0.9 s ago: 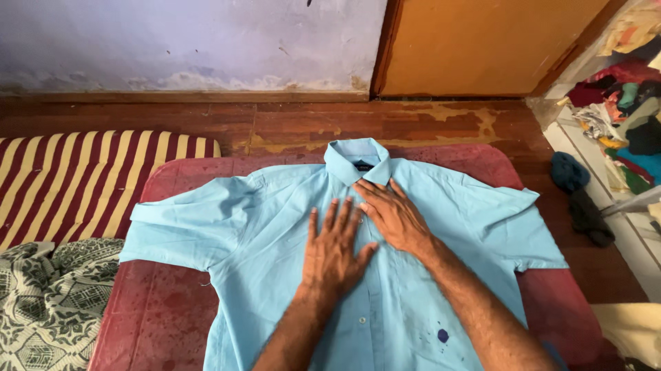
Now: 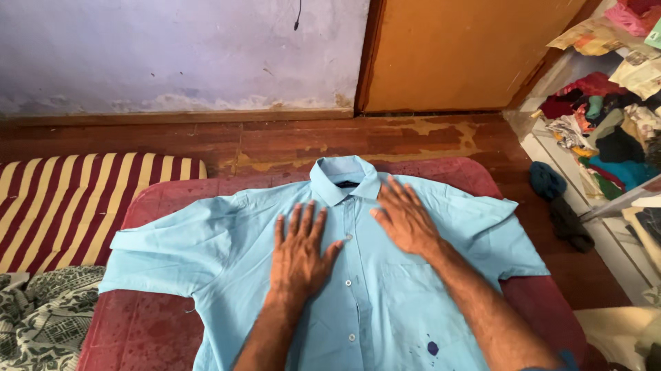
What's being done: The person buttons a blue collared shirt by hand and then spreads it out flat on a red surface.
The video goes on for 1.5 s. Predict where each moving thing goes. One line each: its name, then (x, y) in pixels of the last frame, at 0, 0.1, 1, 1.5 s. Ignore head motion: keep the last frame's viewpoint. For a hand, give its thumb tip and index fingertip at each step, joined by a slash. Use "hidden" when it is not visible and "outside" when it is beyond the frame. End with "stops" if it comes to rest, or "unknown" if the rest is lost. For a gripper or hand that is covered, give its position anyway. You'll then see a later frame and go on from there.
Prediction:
left hand: (341, 243)/(320, 208) (338, 242)/(315, 207) (322, 224)/(307, 193) (318, 226)/(319, 210)
right hand: (374, 210)/(379, 184) (383, 200)/(396, 172) (371, 206)/(380, 184) (352, 178)/(342, 153)

